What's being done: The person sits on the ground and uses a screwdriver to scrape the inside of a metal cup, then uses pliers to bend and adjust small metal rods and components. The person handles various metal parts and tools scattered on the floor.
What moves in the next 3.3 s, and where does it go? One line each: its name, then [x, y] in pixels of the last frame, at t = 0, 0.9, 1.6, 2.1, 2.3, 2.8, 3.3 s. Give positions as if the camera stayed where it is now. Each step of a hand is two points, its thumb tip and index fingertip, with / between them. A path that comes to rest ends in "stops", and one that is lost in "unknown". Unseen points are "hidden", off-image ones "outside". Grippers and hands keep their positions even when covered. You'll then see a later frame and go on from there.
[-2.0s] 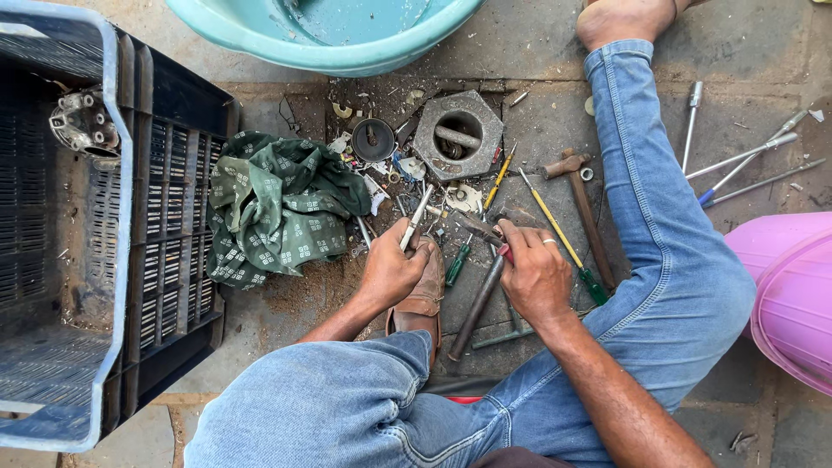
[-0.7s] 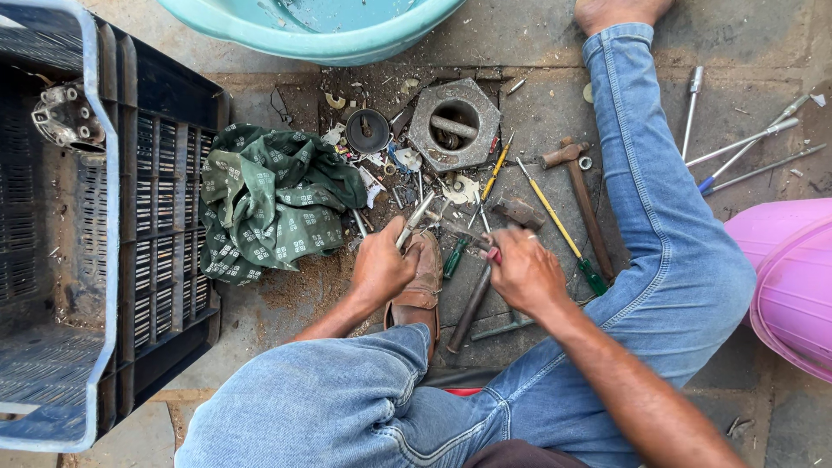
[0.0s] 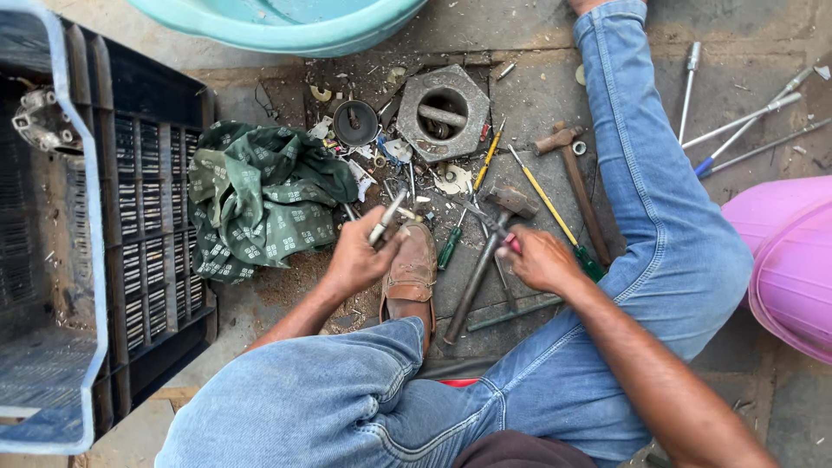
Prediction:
metal needle-nose pliers: [386, 218] [411, 234] [409, 229] [409, 221] stops
red and pink handled pliers: [501, 233] [530, 254] stops
small curved metal part: [408, 214] [434, 227] [437, 222] [442, 216] stops
left hand: [403, 236]/[385, 243] [427, 251]/[411, 254] stops
right hand: [500, 257]/[514, 253] [442, 234]/[452, 226] [449, 227]/[452, 224] [453, 214]/[452, 221] [453, 215]/[451, 221] [456, 211]/[449, 228] [449, 213]/[446, 226]

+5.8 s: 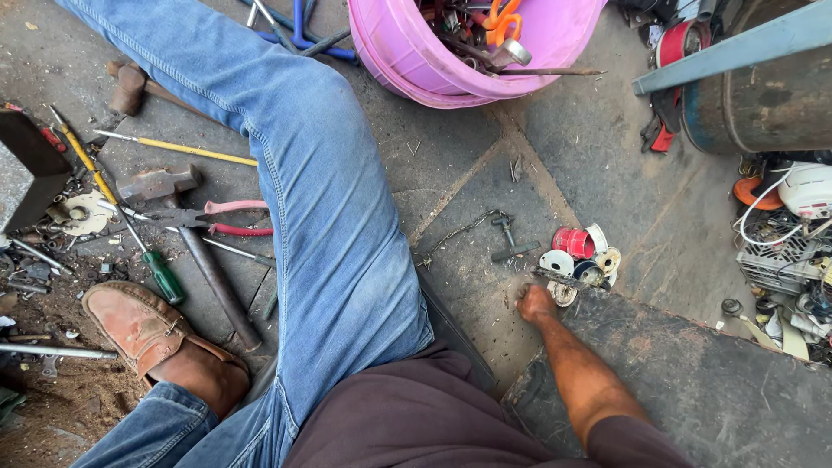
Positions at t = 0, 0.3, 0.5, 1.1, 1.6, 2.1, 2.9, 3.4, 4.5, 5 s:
metal needle-nose pliers: hidden hidden hidden [19, 294] [26, 301] [2, 304] outside outside outside outside
small curved metal part: hidden hidden hidden [50, 268] [115, 264] [89, 314] [94, 308] [97, 305] [75, 289] [94, 165]
right hand: [508, 298]/[517, 292] [483, 289]/[485, 288] [478, 286]/[479, 290] [58, 286]/[62, 270] [107, 290]/[107, 273] [84, 342]/[46, 287] [93, 326]/[83, 267] [98, 317]/[106, 292] [106, 283]/[135, 286] [90, 153]/[110, 174]

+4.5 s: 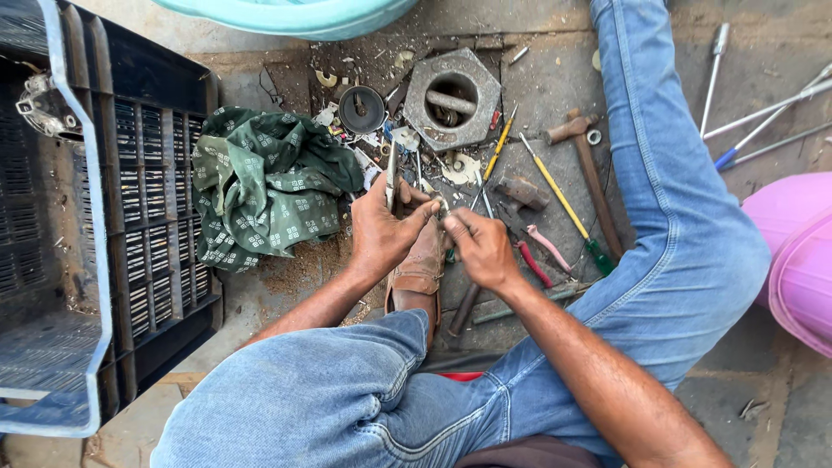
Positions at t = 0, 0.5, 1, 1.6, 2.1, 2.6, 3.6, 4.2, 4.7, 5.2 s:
metal needle-nose pliers: [391, 178] [362, 180] [356, 185] [367, 171] [403, 195] [380, 211] [381, 222] [385, 224] [396, 223] [436, 226]
small curved metal part: [441, 207] [486, 129] [487, 132] [431, 197] [450, 235] hidden hidden hidden hidden hidden
left hand: [432, 202]/[405, 203] [410, 193]/[385, 202] [403, 198]/[384, 211] [417, 197]/[392, 198] [434, 236]/[415, 230] [403, 236]/[393, 234] [403, 236]/[404, 242] [407, 238]/[405, 243] [408, 240]/[414, 238] [423, 262]/[426, 224]
right hand: [451, 216]/[451, 228] [495, 123]/[485, 141] [501, 135]/[498, 144] [450, 202]/[444, 185] [452, 236]/[450, 233] outside [496, 196]/[496, 178] [470, 220]/[460, 208] [438, 266]/[448, 252] [435, 257]/[441, 234]

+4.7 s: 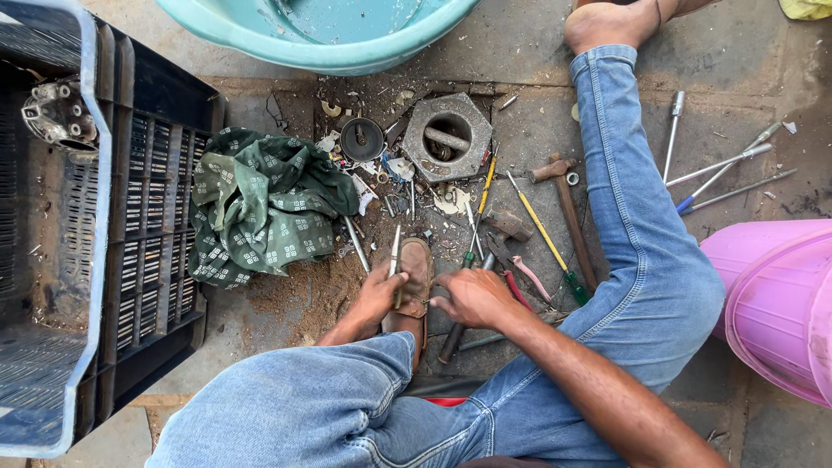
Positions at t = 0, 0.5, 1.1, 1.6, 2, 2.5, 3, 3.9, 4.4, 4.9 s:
metal needle-nose pliers: [395, 257] [436, 262] [531, 203] [534, 200] [526, 218] stops
green patterned cloth: [268, 203] [268, 203] [276, 194] [40, 196] outside outside [30, 2] outside [23, 397] [23, 397]
teal plastic basin: [316, 26] [316, 26] [316, 26] [316, 26] [316, 26] [316, 26] [316, 26] [316, 26] [316, 26] outside
left hand: [405, 275]/[411, 272] [425, 297]/[426, 260] [279, 232]/[267, 185] [82, 217]/[49, 176] unknown
right hand: [435, 302]/[444, 288] [433, 293]/[438, 270] [532, 225]/[551, 217] [530, 220]/[555, 208] [488, 201]/[508, 163] outside unknown

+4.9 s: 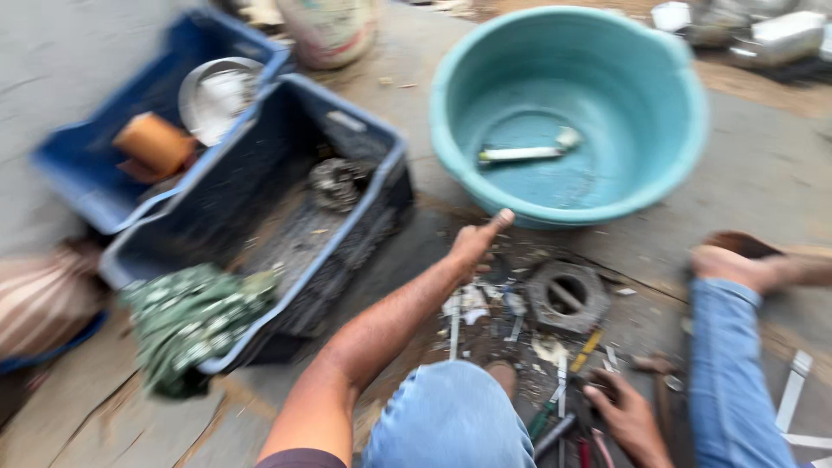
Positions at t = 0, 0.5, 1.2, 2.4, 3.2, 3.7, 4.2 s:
teal plastic basin: [568, 117] [578, 133] [582, 149] [542, 103] [511, 57] stops
metal tube with white flared end: [526, 152] [526, 152] [539, 198] [632, 362] [536, 378] [532, 378] [509, 360]
left hand: [508, 215]/[494, 231] [525, 207]/[524, 215] [514, 253]/[509, 253] [520, 189]/[530, 193] [502, 385]/[517, 355] [486, 393]/[484, 387] [482, 396]/[476, 397]
right hand: [590, 389]/[595, 374] [569, 404]/[573, 386] [536, 227]/[543, 207] [605, 379]/[613, 361] [520, 398]/[527, 373] [637, 245]/[647, 233] [635, 199]/[644, 177]

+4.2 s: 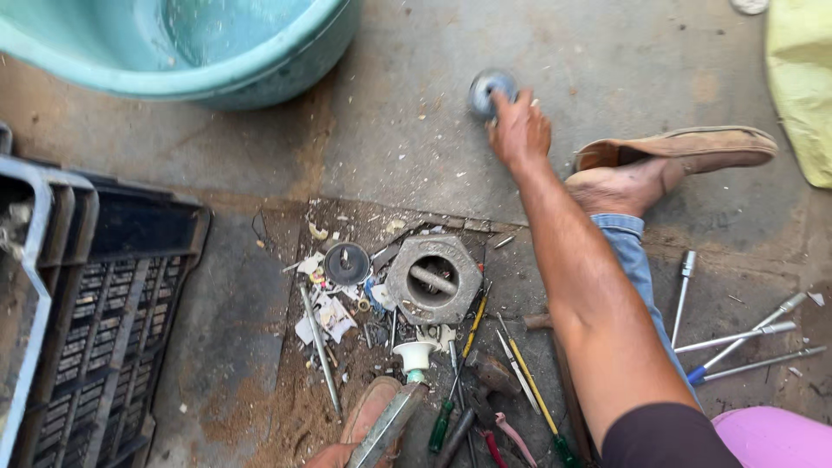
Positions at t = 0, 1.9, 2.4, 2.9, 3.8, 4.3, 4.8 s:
metal tube with white flared end: [391, 419] hidden hidden hidden outside outside outside
round dark blue metal cap: [491, 94] outside outside hidden hidden hidden hidden
small cross-shaped metal part: hidden hidden hidden outside [516, 439] outside outside
right hand: [491, 132]/[493, 98] outside outside outside [511, 446]/[513, 437] [497, 460]/[494, 450] outside/[477, 454]

